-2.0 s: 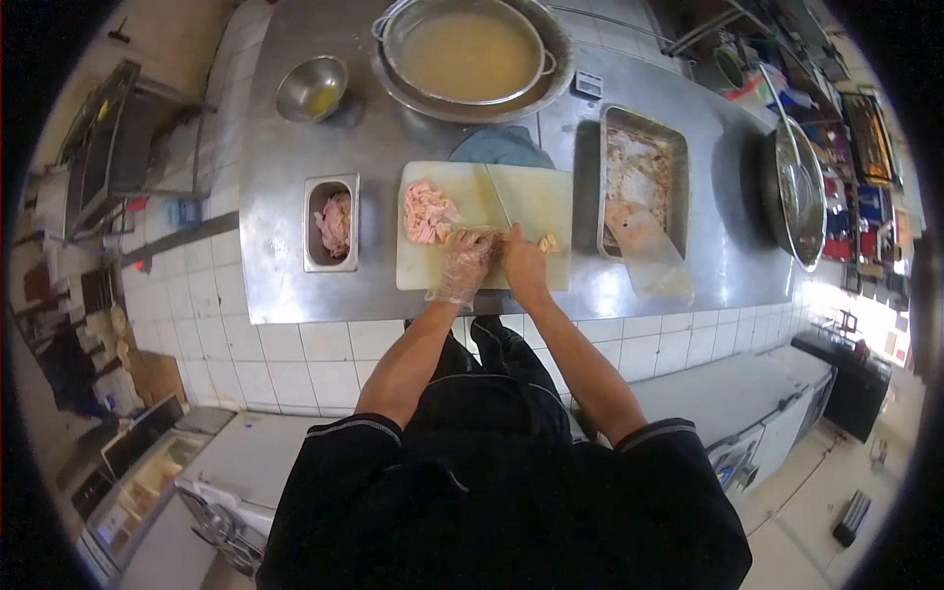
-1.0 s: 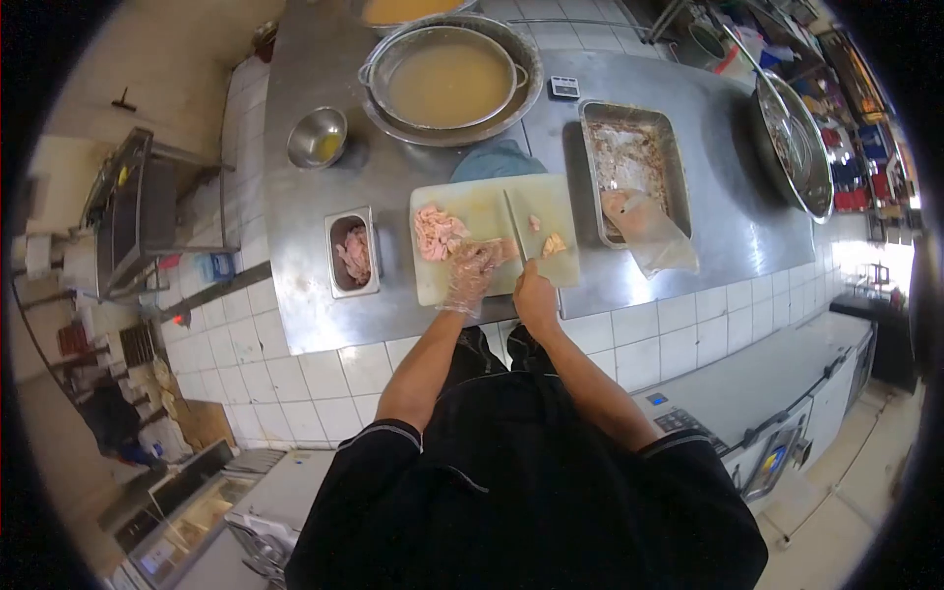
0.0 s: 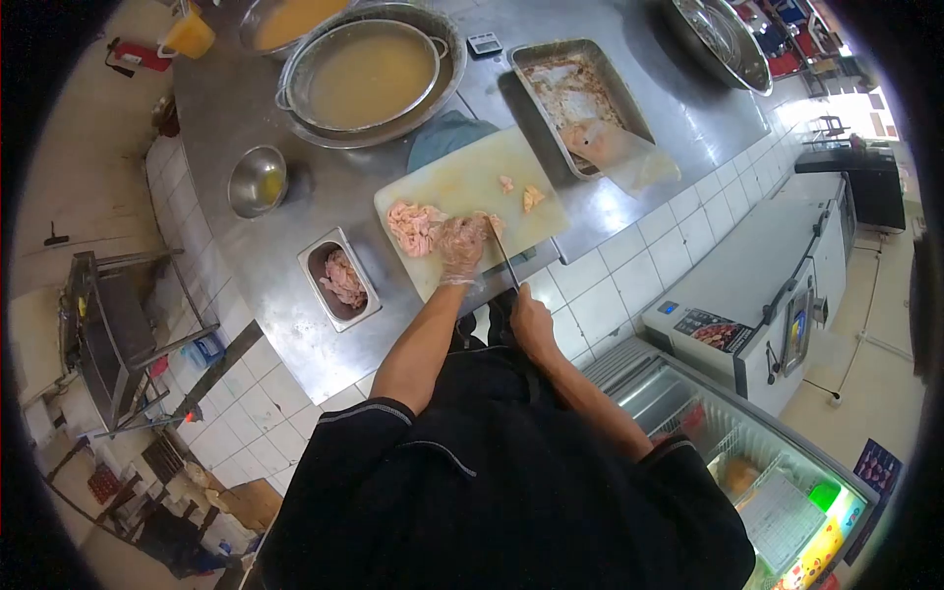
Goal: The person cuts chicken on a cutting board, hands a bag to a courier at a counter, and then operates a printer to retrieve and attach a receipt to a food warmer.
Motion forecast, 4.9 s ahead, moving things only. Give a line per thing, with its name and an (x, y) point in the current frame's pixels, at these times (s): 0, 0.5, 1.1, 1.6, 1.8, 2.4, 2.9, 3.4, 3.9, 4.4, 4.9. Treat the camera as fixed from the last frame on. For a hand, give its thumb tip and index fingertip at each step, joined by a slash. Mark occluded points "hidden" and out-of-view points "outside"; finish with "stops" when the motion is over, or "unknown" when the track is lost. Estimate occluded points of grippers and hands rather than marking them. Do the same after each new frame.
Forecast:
kitchen knife: (506, 260) (527, 210) (558, 209) (552, 216) (558, 218) (561, 217) (563, 216) (563, 215) (564, 213) (520, 225) (522, 226)
raw chicken piece: (484, 226) (481, 227) (485, 226) (481, 227) (482, 226) (484, 229) (479, 229) (494, 226) (500, 204) (482, 217) (479, 231)
left hand: (478, 226)/(477, 218) (481, 227)/(473, 211) (470, 208)/(461, 197) (472, 224)/(457, 225) (470, 223)/(464, 218) (474, 222)/(460, 230) (469, 225)/(455, 227) (499, 213)/(491, 224) (494, 200)/(484, 200) (468, 219)/(460, 222) (451, 254)/(441, 244)
right hand: (519, 304)/(523, 295) (537, 245)/(541, 240) (563, 242)/(567, 239) (560, 250)/(564, 244) (564, 250)/(568, 247) (568, 250)/(572, 248) (569, 249)/(573, 245) (568, 246)/(572, 244) (567, 245)/(573, 246) (534, 256)/(540, 250) (534, 259)/(539, 251)

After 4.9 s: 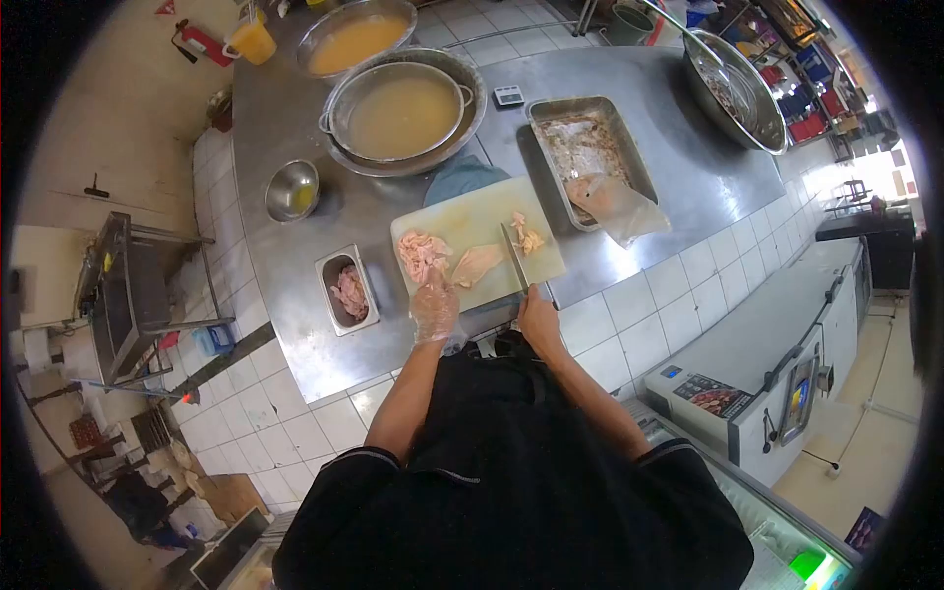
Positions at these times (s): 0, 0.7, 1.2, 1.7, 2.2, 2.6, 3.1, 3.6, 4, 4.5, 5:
kitchen knife: (518, 267) (493, 232) (516, 280) (470, 233) (502, 296) (511, 254) (460, 243) (473, 271) (490, 304) (530, 252) (546, 267)
raw chicken piece: (476, 265) (482, 263) (478, 258) (464, 264) (469, 264) (469, 264) (458, 270) (457, 276) (461, 275) stops
left hand: (448, 283)/(441, 273) (485, 265)/(488, 256) (484, 266)/(484, 248) (470, 274)/(470, 260) (470, 267)/(470, 257) (468, 277)/(468, 267) (460, 285)/(463, 273) (458, 279)/(462, 271) (462, 275)/(463, 268) (467, 291)/(460, 280) (471, 271)/(461, 269)
right hand: (524, 299)/(532, 292) (502, 270)/(506, 261) (525, 313)/(531, 306) (480, 264)/(487, 248) (515, 335)/(521, 328) (519, 289)/(526, 279) (474, 276)/(478, 264) (483, 308)/(489, 297) (503, 340)/(509, 333) (533, 284)/(539, 278) (547, 298)/(551, 296)

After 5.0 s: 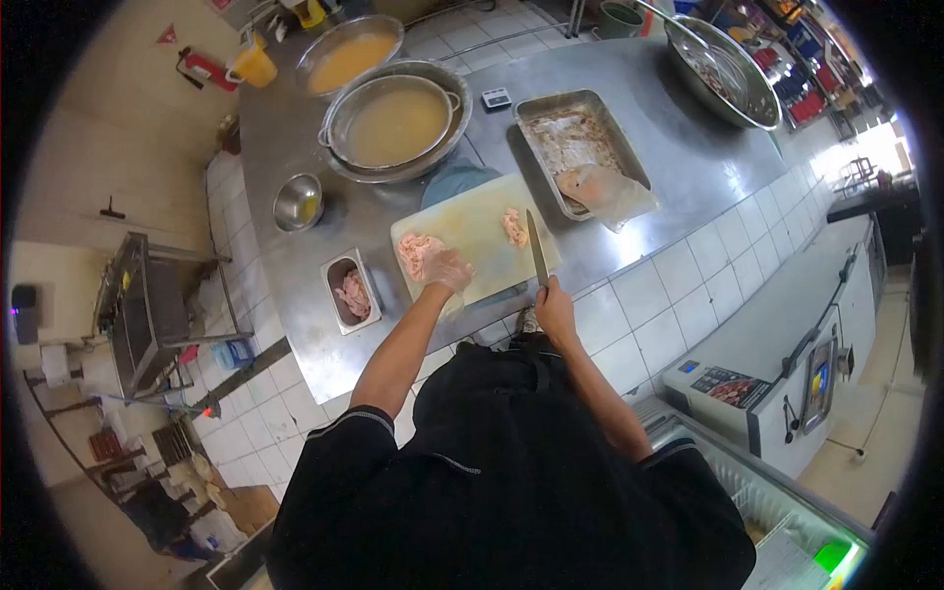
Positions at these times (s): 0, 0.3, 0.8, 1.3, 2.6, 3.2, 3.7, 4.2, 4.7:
kitchen knife: (538, 257) (550, 256) (546, 259) (504, 262) (489, 260) (573, 229) (585, 231) (571, 226) (525, 239)
raw chicken piece: (462, 267) (474, 256) (482, 247) (472, 252) (464, 253) hidden hidden hidden hidden
bunch of cut chicken bits: (515, 229) (515, 229) (515, 229) (515, 229) (515, 229) (515, 229) (523, 227) (498, 254) (345, 283)
left hand: (468, 267)/(459, 266) (475, 247)/(472, 257) (485, 243)/(478, 251) (455, 254)/(449, 254) (467, 257)/(461, 251) (510, 227)/(503, 220) (535, 233)/(529, 224) (513, 255)/(513, 253) (351, 275)/(346, 277)
right hand: (542, 288)/(546, 285) (551, 286)/(556, 285) (549, 288)/(555, 288) (518, 295)/(524, 288) (496, 295)/(503, 288) (580, 261)/(584, 253) (593, 262)/(598, 260) (578, 256)/(581, 251) (540, 270)/(544, 261)

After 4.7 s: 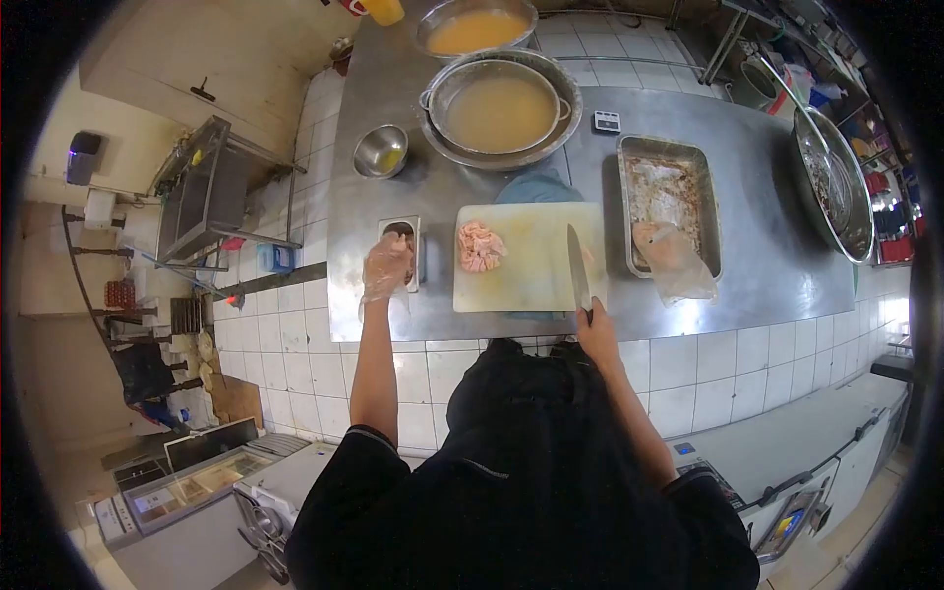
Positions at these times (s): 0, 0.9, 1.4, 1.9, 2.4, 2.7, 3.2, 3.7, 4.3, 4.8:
kitchen knife: (580, 274) (650, 316) (610, 279) (605, 294) (621, 306) (619, 303) (620, 309) (616, 305) (605, 297) (582, 273)
raw chicken strip: hidden hidden hidden hidden hidden hidden (468, 230) (485, 217) (565, 251) (554, 258)
left hand: (403, 243)/(398, 243) (589, 266)/(593, 258) (401, 254)/(398, 245) (502, 245)/(501, 241) (496, 237)/(491, 233) (501, 239)/(492, 229) (485, 229)/(482, 224) (492, 214)/(492, 212) (566, 249)/(564, 259) (540, 257)/(533, 262)
right hand: (581, 310)/(589, 302) (637, 349)/(639, 347) (605, 321)/(611, 317) (596, 333)/(605, 329) (606, 342)/(610, 342) (605, 340)/(609, 341) (605, 342)/(614, 338) (602, 341)/(609, 337) (596, 325)/(603, 331) (581, 306)/(586, 305)

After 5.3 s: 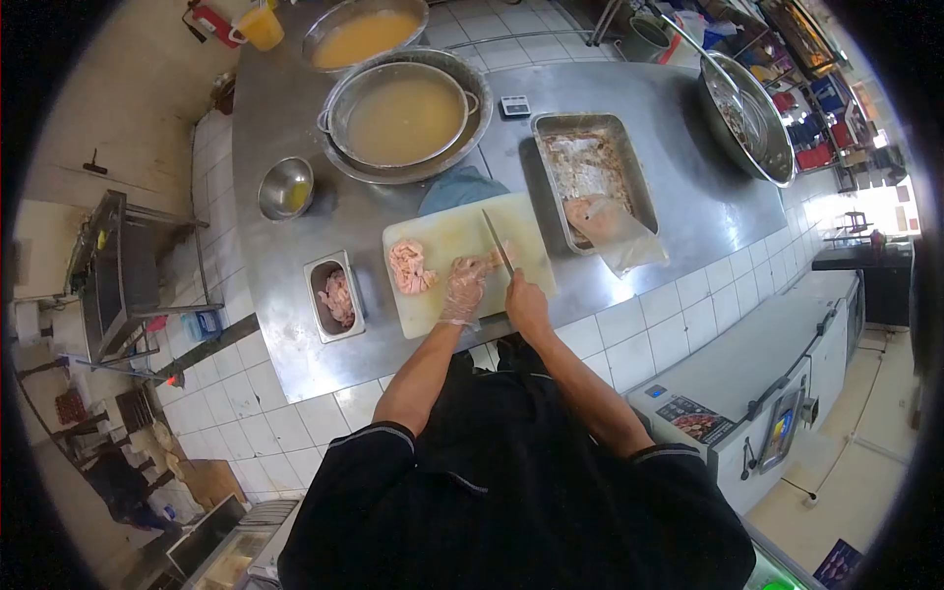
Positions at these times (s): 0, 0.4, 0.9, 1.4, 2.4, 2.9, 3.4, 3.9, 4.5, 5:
kitchen knife: (501, 249) (495, 248) (516, 287) (477, 243) (498, 311) (535, 263) (579, 268) (522, 273) (545, 288) (563, 283)
raw chicken strip: (488, 261) (491, 262) (477, 262) (474, 269) (474, 277) (479, 277) (498, 270) (335, 296) hidden hidden
raw chicken strip: hidden hidden hidden hidden hidden hidden hidden (429, 283) (426, 276) (480, 254)
left hand: (483, 274)/(489, 263) (481, 270)/(488, 264) (465, 279)/(474, 268) (469, 273)/(466, 267) (475, 282)/(479, 277) (482, 282)/(473, 267) (509, 274)/(506, 275) (343, 291)/(340, 291) (436, 275)/(428, 273) (489, 251)/(482, 254)
right hand: (512, 283)/(518, 274) (508, 285)/(512, 277) (525, 325)/(531, 317) (484, 276)/(488, 265) (504, 355)/(512, 349) (536, 301)/(541, 300) (583, 307)/(585, 303) (534, 309)/(539, 303) (542, 322)/(552, 316) (562, 319)/(565, 319)

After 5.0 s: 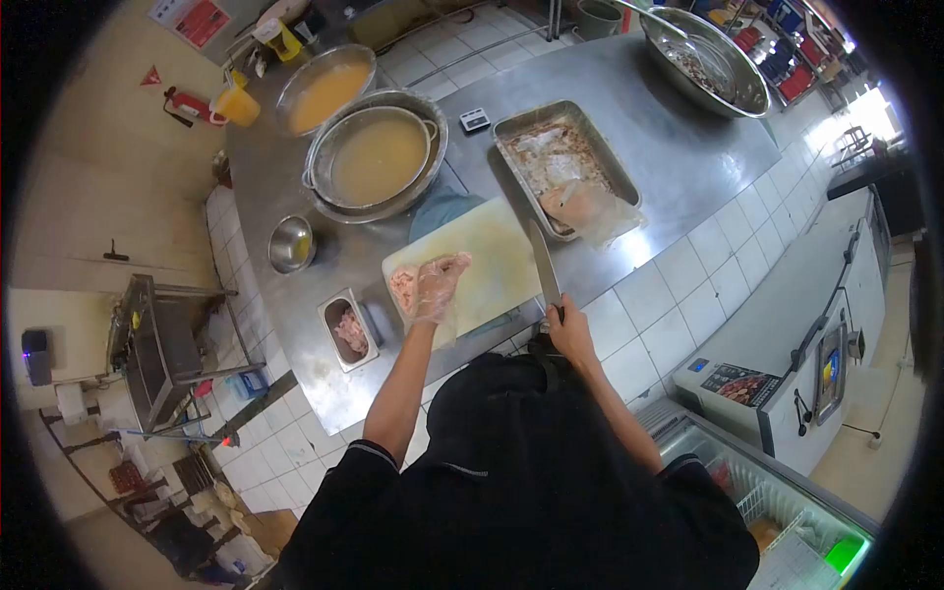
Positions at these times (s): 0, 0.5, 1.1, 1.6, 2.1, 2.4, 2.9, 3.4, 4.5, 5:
kitchen knife: (546, 271) (566, 267) (572, 270) (572, 264) (571, 270) (574, 265) (535, 268) (536, 267) (541, 269) (549, 267)
raw chicken strip: (459, 263) (486, 239) (500, 256) (500, 254) (493, 258) (521, 247) (506, 262) (504, 261) (503, 258) (498, 248)
left hand: (465, 258)/(462, 263) (495, 236)/(485, 242) (507, 246)/(504, 262) (506, 248)/(503, 257) (502, 253)/(496, 256) (510, 243)/(513, 249) (498, 261)/(495, 269) (500, 260)/(491, 256) (513, 260)/(509, 257) (502, 246)/(497, 245)
right hand: (552, 306)/(557, 305) (570, 299)/(572, 303) (574, 304)/(580, 303) (575, 297)/(582, 296) (579, 297)/(583, 294) (577, 298)/(585, 296) (545, 298)/(555, 297) (544, 297)/(554, 296) (548, 300)/(560, 297) (553, 298)/(564, 298)

